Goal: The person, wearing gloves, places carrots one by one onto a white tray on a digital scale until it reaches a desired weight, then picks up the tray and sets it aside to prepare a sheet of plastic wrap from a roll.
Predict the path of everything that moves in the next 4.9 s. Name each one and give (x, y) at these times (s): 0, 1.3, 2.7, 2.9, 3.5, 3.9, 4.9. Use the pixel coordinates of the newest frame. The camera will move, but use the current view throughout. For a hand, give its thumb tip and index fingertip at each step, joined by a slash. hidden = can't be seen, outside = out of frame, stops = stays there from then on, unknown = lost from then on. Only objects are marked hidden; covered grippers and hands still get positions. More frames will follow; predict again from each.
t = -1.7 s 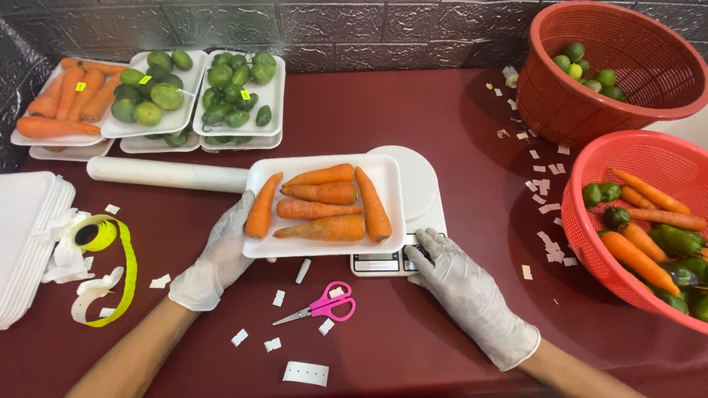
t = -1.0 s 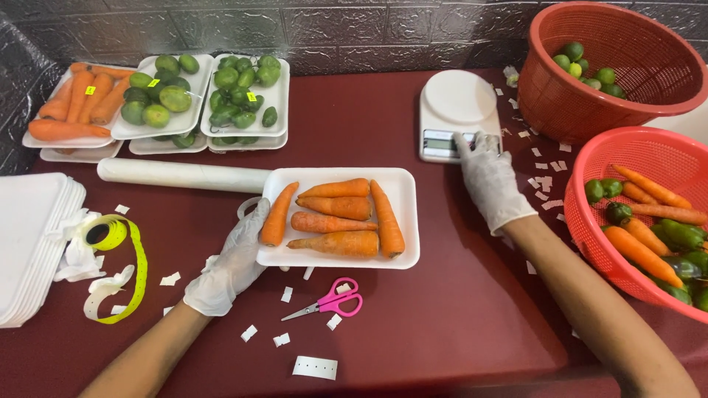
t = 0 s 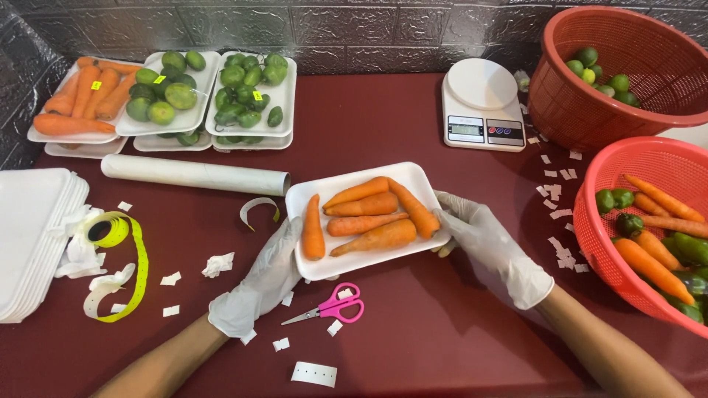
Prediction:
white foam tray of carrots: (367, 220) (385, 216) (475, 206) (478, 207) (480, 211) (478, 209) (473, 211)
pink-handled scissors: (331, 306) (335, 310) (302, 304) (302, 304) (284, 294) (268, 285) (255, 290)
black pen with white cap: (318, 273) (318, 273) (296, 213) (305, 210) stops
left hand: (295, 213)/(317, 203) (347, 323)/(350, 316) (282, 233)/(281, 219) (309, 272)/(314, 218) (300, 280)/(312, 233) (279, 267)/(293, 230) (190, 228)/(208, 228)
right hand: (428, 209)/(424, 195) (441, 167)/(439, 146) (515, 190)/(517, 143) (474, 182)/(474, 151) (444, 248)/(435, 181) (440, 247)/(437, 171) (454, 250)/(474, 192)

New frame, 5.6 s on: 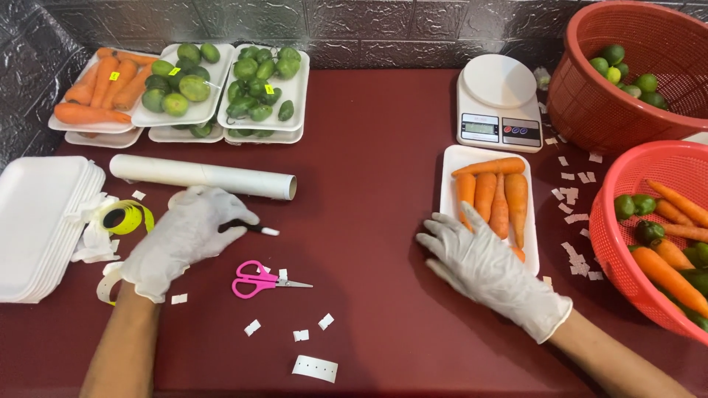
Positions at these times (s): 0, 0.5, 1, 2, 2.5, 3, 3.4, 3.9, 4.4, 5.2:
white foam tray of carrots: (489, 210) (497, 209) (498, 207) (527, 206) stops
pink-handled scissors: (263, 282) (263, 282) (262, 277) (201, 279) stops
black pen with white cap: (246, 227) (218, 218) (218, 218) (218, 218) (218, 218) (218, 218) (218, 218) (379, 252) (205, 232) (205, 232)
roll of plastic wrap: (204, 177) (204, 177) (204, 177) (202, 169) (246, 166) (299, 200) (351, 211) (341, 182) (312, 153) (353, 213)
left hand: (246, 230)/(252, 222) (227, 199)/(226, 166) (287, 266)/(297, 224) (224, 196)/(237, 145) (266, 189)/(262, 144) (320, 235)/(312, 165) (327, 248)/(339, 236) (307, 216)/(328, 216) (286, 197)/(310, 200) (318, 255)/(326, 229)
right hand: (423, 266)/(422, 235) (445, 265)/(449, 245) (439, 251)/(440, 209) (437, 248)/(437, 201) (386, 236)/(375, 198) (360, 197)/(366, 183) (413, 175)/(409, 174) (386, 211)/(388, 202) (361, 259)/(350, 234) (425, 187)/(421, 182)

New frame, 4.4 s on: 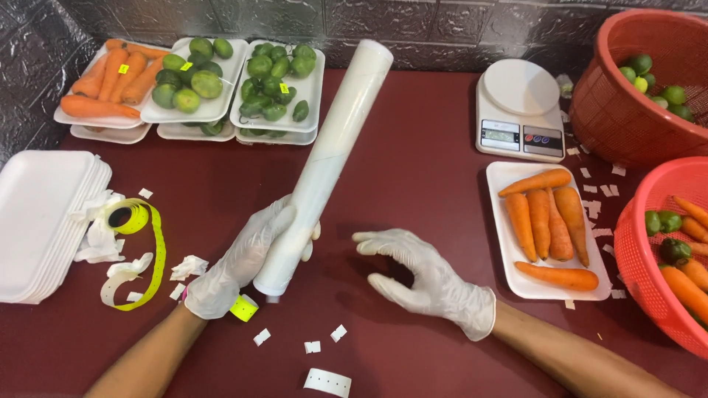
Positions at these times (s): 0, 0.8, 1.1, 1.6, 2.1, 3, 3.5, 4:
roll of plastic wrap: (325, 168) (355, 235) (352, 234) (351, 225) (358, 172) (362, 254) (363, 276) (349, 279)
left hand: (294, 208)/(318, 212) (325, 269)/(333, 241) (322, 269)/(331, 240) (322, 256)/(328, 230) (318, 240)/(314, 194) (358, 208)/(376, 193) (388, 252)/(369, 181) (390, 281)/(374, 196)
right hand: (371, 277)/(360, 251) (437, 201)/(432, 197) (436, 202)/(432, 203) (444, 197)/(442, 202) (438, 199)/(409, 194) (407, 195)/(382, 176) (413, 192)/(397, 185) (409, 200)/(398, 209)

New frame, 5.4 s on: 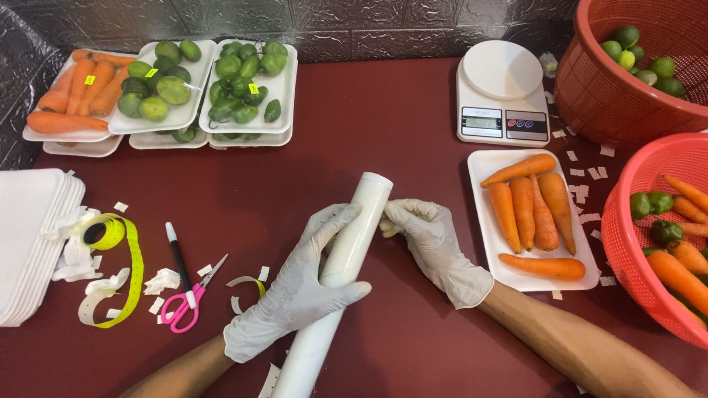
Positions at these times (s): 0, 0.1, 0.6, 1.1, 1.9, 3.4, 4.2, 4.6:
roll of plastic wrap: (331, 291) (331, 291) (330, 292) (330, 291) (334, 295) (331, 293) (332, 290) (317, 284)
left hand: (362, 290)/(360, 208) (361, 291)/(361, 208) (358, 288)/(358, 209) (357, 285)/(358, 208) (362, 292)/(367, 214) (358, 283)/(360, 212) (360, 284)/(357, 206) (342, 261)/(336, 188)
right hand: (389, 209)/(380, 213) (389, 209)/(383, 218) (393, 209)/(397, 223) (385, 215)/(377, 209) (392, 214)/(389, 222) (386, 211)/(397, 204) (390, 209)/(407, 204) (391, 204)/(405, 200)

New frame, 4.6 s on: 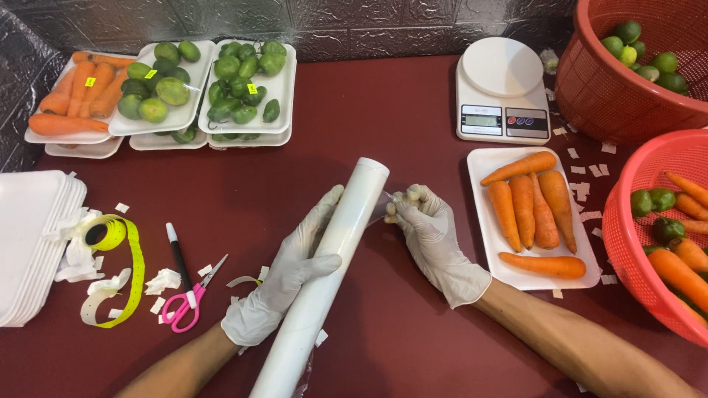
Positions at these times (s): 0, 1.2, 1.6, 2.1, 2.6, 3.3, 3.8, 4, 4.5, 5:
roll of plastic wrap: (319, 283) (324, 282) (327, 283) (322, 280) (321, 275) (325, 279) (320, 267) (327, 270) (329, 273) (333, 274)
left hand: (343, 260)/(337, 187) (356, 264)/(338, 183) (360, 269)/(343, 193) (353, 265)/(339, 189) (348, 253)/(327, 181) (346, 251)/(327, 182) (334, 234)/(312, 171) (344, 237)/(322, 176) (339, 234)/(322, 182) (346, 237)/(327, 182)
right hand: (393, 203)/(407, 199) (373, 223)/(364, 219) (375, 221)/(368, 223) (376, 218)/(378, 224) (367, 226)/(359, 233) (363, 229)/(364, 232) (363, 228)/(356, 226) (352, 247)/(347, 240) (344, 256)/(346, 246) (345, 255)/(344, 244)

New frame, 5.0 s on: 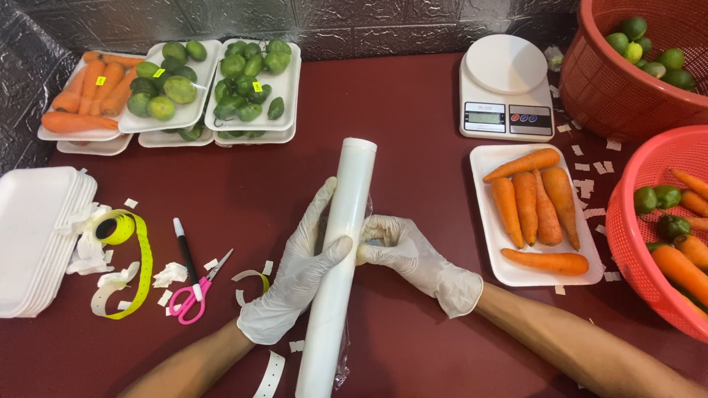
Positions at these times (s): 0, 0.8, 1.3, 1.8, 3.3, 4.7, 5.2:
right hand: (347, 252)/(347, 242) (361, 231)/(361, 239) (365, 221)/(366, 230) (369, 220)/(368, 225) (360, 247)/(358, 235) (353, 256)/(354, 244) (360, 259)/(356, 258)

